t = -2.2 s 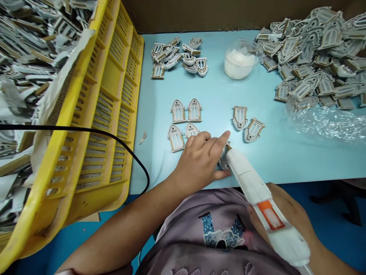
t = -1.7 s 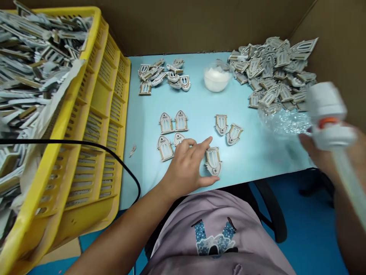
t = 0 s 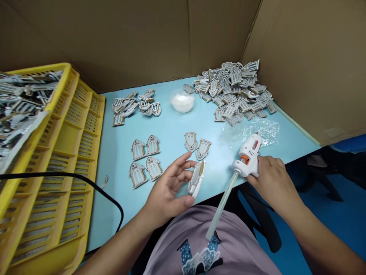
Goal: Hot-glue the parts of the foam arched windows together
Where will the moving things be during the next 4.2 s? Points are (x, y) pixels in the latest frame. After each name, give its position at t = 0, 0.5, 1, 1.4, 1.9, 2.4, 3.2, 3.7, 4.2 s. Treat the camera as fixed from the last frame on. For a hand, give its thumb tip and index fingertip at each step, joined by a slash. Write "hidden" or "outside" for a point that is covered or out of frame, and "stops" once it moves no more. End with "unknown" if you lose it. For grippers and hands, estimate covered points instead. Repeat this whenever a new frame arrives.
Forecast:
white and orange hot glue gun: (249, 155) (239, 152) (236, 153) stops
white and gold foam arched window: (197, 179) (187, 183) (185, 201) (185, 206) (184, 198) (177, 216) (175, 214) (170, 208) (170, 208)
left hand: (193, 200)/(191, 154) (191, 203)/(178, 161) (190, 234)/(173, 169) (181, 245)/(170, 175) (165, 200)/(176, 200) (170, 210)/(180, 209) (168, 207)/(179, 208) (159, 202)/(171, 205) (160, 202)/(172, 208)
right hand: (244, 172)/(253, 167) (239, 168)/(248, 157) (196, 196)/(182, 182) (193, 209)/(180, 183) (190, 212)/(186, 196) (187, 198)/(179, 199) (191, 194)/(193, 205) unknown

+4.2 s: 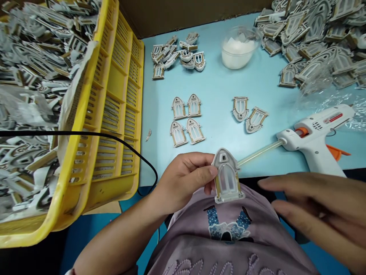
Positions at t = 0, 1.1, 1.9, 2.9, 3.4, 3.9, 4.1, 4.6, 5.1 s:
white and gold foam arched window: (226, 176) (227, 175) (231, 175) (227, 172) (222, 167) (237, 160) (237, 162) (233, 167) (232, 172)
left hand: (224, 168)/(231, 177) (224, 168)/(231, 180) (227, 169)/(238, 175) (223, 165)/(231, 174) (216, 161)/(224, 172) (231, 154)/(235, 163) (233, 157)/(236, 169) (235, 169)/(242, 171) (232, 170)/(243, 169)
right hand: (268, 205)/(252, 188) (242, 195)/(231, 186) (249, 196)/(234, 183) unknown

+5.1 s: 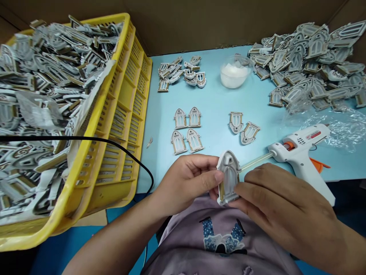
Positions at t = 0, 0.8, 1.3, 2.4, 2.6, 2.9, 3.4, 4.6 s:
left hand: (228, 175)/(238, 175) (229, 172)/(236, 182) (229, 172)/(234, 183) (231, 169)/(237, 182) (231, 169)/(238, 182) (232, 168)/(239, 181) (232, 170)/(242, 181) (231, 171)/(239, 184)
right hand: (239, 198)/(232, 188) (242, 197)/(237, 199) (246, 202)/(235, 202) (244, 202)/(233, 196) (247, 201)/(234, 201) (245, 201)/(232, 198) (247, 205)/(234, 204) (246, 213)/(240, 202)

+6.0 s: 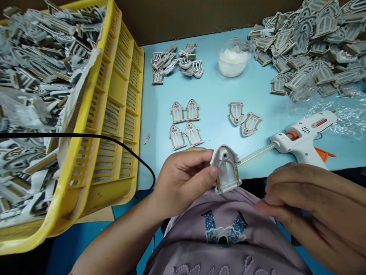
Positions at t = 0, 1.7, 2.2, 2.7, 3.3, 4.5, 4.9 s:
white and gold foam arched window: (226, 170) (226, 169) (225, 169) (226, 171) (224, 171) (215, 163) (223, 167)
left hand: (226, 170)/(229, 175) (221, 159)/(229, 176) (223, 163)/(234, 174) (222, 163)/(235, 172) (220, 168)/(228, 174) (213, 157)/(213, 173) (223, 163)/(228, 171)

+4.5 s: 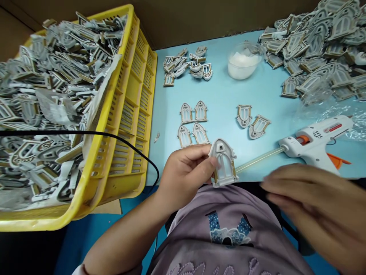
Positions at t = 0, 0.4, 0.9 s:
white and gold foam arched window: (223, 163) (231, 168) (233, 170)
left hand: (221, 157)/(220, 173) (231, 163)/(235, 172) (237, 165)/(243, 176)
right hand: (268, 194)/(254, 183) (243, 189)/(234, 178) (245, 189)/(241, 185)

